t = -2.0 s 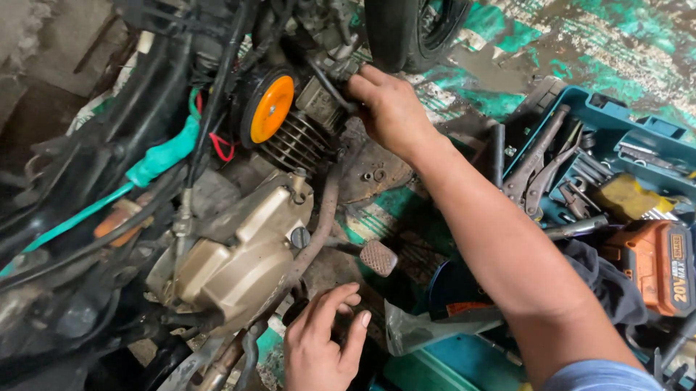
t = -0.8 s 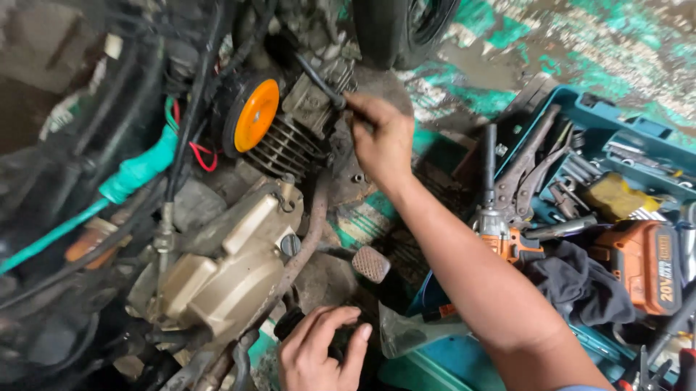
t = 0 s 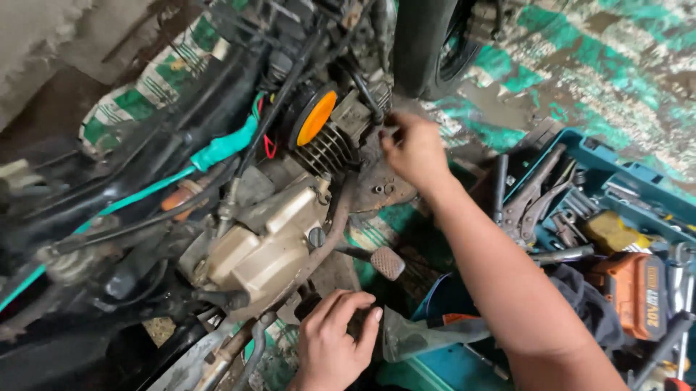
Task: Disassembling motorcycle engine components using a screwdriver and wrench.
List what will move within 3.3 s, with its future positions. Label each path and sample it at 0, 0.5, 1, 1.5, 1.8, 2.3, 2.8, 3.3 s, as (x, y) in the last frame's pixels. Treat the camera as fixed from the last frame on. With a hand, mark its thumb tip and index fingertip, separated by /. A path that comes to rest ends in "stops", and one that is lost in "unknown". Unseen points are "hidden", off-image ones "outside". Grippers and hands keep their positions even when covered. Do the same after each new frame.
long screwdriver with orange and black handle: hidden hidden hidden (670, 386) (675, 373) (592, 148) (470, 116) (499, 118)
left hand: (375, 308)/(372, 303) (386, 317)/(378, 309) (378, 301)/(375, 293) (372, 299)/(364, 289) (375, 302)/(366, 291) (380, 301)/(375, 295) (385, 299)/(376, 294) (382, 293)/(375, 289)
right hand: (386, 134)/(386, 121) (384, 139)/(391, 143) (534, 224)/(527, 210) (688, 386)/outside (660, 381)/outside (544, 156)/(562, 137) (460, 103)/(456, 110) (485, 103)/(480, 107)

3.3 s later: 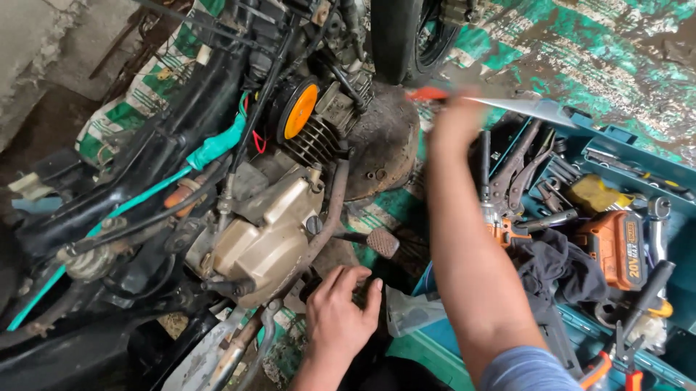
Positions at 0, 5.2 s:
left hand: (374, 279)/(368, 276) outside
right hand: (463, 86)/(459, 90) outside

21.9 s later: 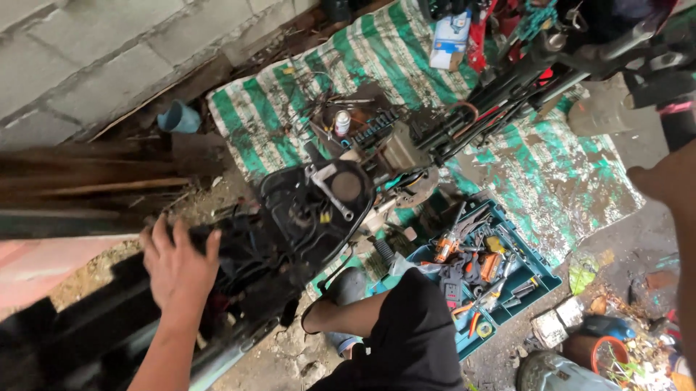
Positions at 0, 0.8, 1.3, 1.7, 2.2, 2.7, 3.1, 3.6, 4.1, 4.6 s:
black throttle grip with red ring: (680, 130) (669, 131) (666, 127) (665, 126) (667, 126) (665, 123) (664, 122) (660, 124) (662, 123) (664, 127)
right hand: (628, 166)/(694, 143) (616, 170)/outside (645, 146)/(662, 147) (646, 147)/(670, 145) (637, 150)/(644, 143) (648, 145)/(672, 134) (659, 151)/(680, 135) (629, 145)/(661, 139) (657, 152)/(680, 135) (661, 141)/(646, 138)

